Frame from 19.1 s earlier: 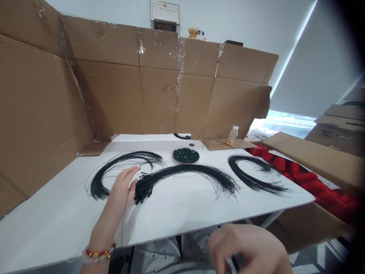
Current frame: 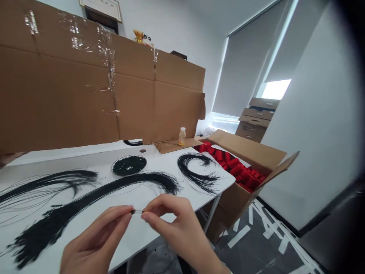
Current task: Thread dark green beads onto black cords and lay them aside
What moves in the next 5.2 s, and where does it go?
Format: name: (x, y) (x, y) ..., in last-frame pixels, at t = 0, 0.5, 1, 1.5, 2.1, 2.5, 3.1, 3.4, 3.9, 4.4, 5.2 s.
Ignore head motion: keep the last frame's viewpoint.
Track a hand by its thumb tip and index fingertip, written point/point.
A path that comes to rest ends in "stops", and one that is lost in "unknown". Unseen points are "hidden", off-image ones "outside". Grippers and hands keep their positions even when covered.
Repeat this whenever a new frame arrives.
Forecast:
black cord: (140, 212) (142, 217) (143, 220) (142, 221) (145, 219) stops
right hand: (141, 217)/(141, 220) (147, 220)/(148, 231) (149, 224)/(149, 236) (148, 223)/(148, 236) (151, 225)/(152, 236) stops

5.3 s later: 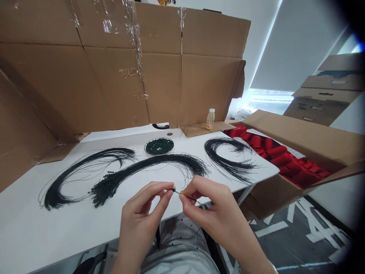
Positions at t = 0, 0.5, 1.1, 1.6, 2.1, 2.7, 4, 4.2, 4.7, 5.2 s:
black cord: (180, 193) (176, 187) (173, 191) (190, 183) (195, 184) (194, 184) (213, 188) (207, 193) (180, 190) (176, 194)
dark green bead: (174, 190) (180, 188) (177, 194) (189, 181) (195, 181) (193, 182) (198, 166) (193, 168) (183, 192) (179, 196)
dark green bead: hidden hidden hidden hidden hidden hidden hidden (173, 159) (173, 187) (169, 190)
left hand: (173, 190)/(171, 183) (165, 182)/(164, 174) (165, 181)/(163, 171) (152, 189)/(154, 189) (140, 258)/(146, 260) (155, 163)/(157, 163) (169, 141)/(166, 143) (175, 161)/(171, 158) (173, 188)/(170, 187) (170, 192)/(168, 192)
right hand: (185, 198)/(187, 208) (182, 191)/(188, 199) (180, 198)/(187, 204) (192, 184)/(200, 194) (198, 183)/(204, 195) (194, 183)/(202, 195) (198, 170)/(202, 176) (194, 171)/(198, 179) (183, 197)/(195, 203) (181, 204)/(194, 208)

